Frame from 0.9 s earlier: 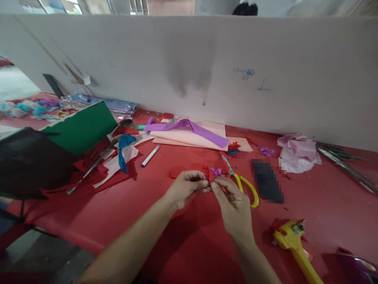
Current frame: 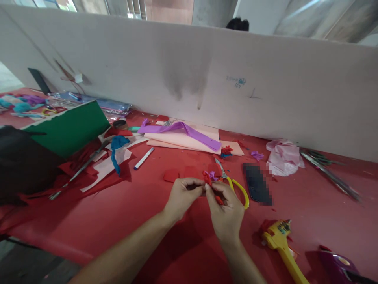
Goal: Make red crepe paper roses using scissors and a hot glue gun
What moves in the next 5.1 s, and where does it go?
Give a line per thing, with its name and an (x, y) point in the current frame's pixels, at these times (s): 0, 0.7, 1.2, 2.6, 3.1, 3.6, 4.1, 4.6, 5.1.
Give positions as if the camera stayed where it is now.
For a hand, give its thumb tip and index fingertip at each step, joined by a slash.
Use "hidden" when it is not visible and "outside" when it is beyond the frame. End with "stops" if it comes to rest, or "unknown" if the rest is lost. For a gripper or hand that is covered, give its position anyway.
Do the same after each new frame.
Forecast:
red crepe paper rose: (208, 180) (208, 178) (210, 182) (211, 185) (210, 185) (210, 186) (212, 190) (213, 196) (207, 183)
left hand: (210, 187)/(208, 186) (207, 185)/(205, 182) (208, 189)/(206, 187) (209, 189)/(207, 189) (208, 190)/(207, 189) (209, 191)/(207, 192) (213, 196)/(208, 196) (210, 201)/(207, 201) (206, 189)/(201, 188)
right hand: (209, 188)/(209, 186) (208, 188)/(207, 186) (217, 184)/(216, 181) (218, 182)/(214, 182) (215, 182)/(211, 180) (216, 183)/(212, 184) (218, 182)/(215, 186) (216, 186)/(215, 192) (214, 184)/(210, 186)

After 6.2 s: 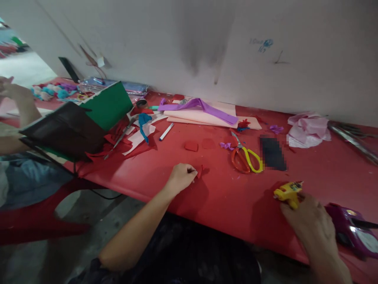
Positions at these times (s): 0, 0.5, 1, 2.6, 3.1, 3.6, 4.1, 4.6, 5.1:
red crepe paper rose: (200, 171) (195, 170) (195, 170) (195, 171) (208, 150) (213, 138) (224, 148) (226, 148) (227, 148)
yellow hot glue gun: (292, 197) (248, 193) (216, 183) (225, 186) (253, 189) (288, 193) stops
left hand: (196, 173)/(197, 177) (192, 172)/(191, 173) (189, 172)/(191, 174) (190, 174)/(191, 174) (204, 153)/(202, 154) (211, 143)/(209, 141) (220, 151)/(217, 151) stops
right hand: (283, 200)/(296, 192) (237, 195)/(236, 193) (207, 187)/(206, 186) (215, 190)/(215, 190) unknown

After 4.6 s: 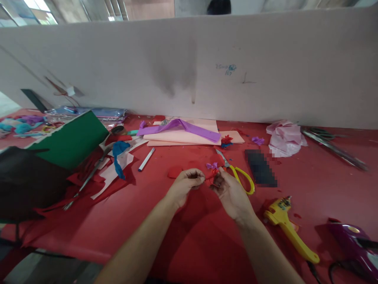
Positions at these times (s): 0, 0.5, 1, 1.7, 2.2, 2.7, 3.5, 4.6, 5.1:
left hand: (207, 181)/(204, 180) (207, 181)/(204, 182) (207, 180)/(204, 180) (205, 176)/(205, 177) (204, 176)/(207, 177) (203, 178)/(208, 177) (200, 175)/(203, 173) (207, 177)/(205, 174) (210, 187)/(211, 183)
right hand: (220, 168)/(218, 172) (220, 171)/(219, 172) (222, 168)/(218, 169) (222, 168)/(221, 171) (225, 169)/(222, 170) (224, 169)/(222, 171) (206, 182)/(205, 175) (206, 180)/(210, 173) (211, 186)/(208, 178)

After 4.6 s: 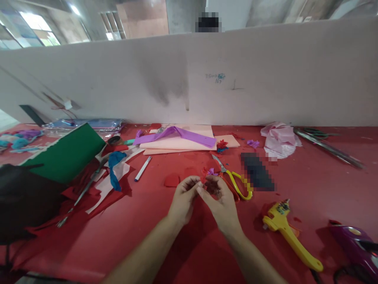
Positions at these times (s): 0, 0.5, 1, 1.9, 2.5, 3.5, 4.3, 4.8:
red crepe paper rose: (204, 181) (206, 186) (206, 181) (204, 177) (203, 179) (197, 184) stops
left hand: (202, 184)/(200, 182) (204, 195)/(206, 190) (206, 190)/(204, 186) (205, 187)/(203, 184) (202, 184)/(202, 180) (198, 189)/(199, 188) (198, 192)/(198, 190) (199, 189)/(199, 187)
right hand: (201, 188)/(205, 180) (206, 195)/(203, 186) (205, 189)/(206, 183) (204, 186)/(206, 175) (203, 184)/(202, 184) (198, 192)/(198, 195) stops

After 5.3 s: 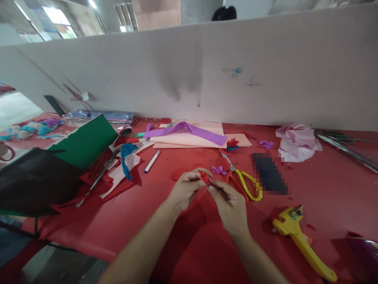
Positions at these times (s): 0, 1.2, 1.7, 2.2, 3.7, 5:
left hand: (209, 183)/(208, 182) (211, 182)/(212, 183) (207, 179)/(205, 175) (198, 174)/(198, 172) (200, 178)/(199, 180) (211, 179)/(207, 178)

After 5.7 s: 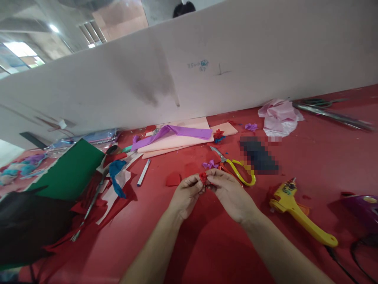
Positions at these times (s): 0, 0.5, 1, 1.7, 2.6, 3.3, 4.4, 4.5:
red crepe paper rose: (203, 178) (203, 179) (203, 181) (203, 184) (204, 193) (194, 171) (175, 165) (152, 160)
left hand: (205, 183)/(203, 184) (204, 184)/(202, 184) (204, 186)/(203, 185) (204, 189)/(204, 188) (202, 195)/(204, 193) (194, 178)/(194, 178) (176, 170)/(174, 171) (157, 165)/(154, 166)
right hand: (209, 176)/(208, 177) (209, 177)/(208, 178) (209, 178)/(208, 180) (208, 181)/(209, 185) (206, 187)/(206, 189) (204, 178)/(205, 175) (199, 183)/(200, 172) (199, 183)/(199, 176)

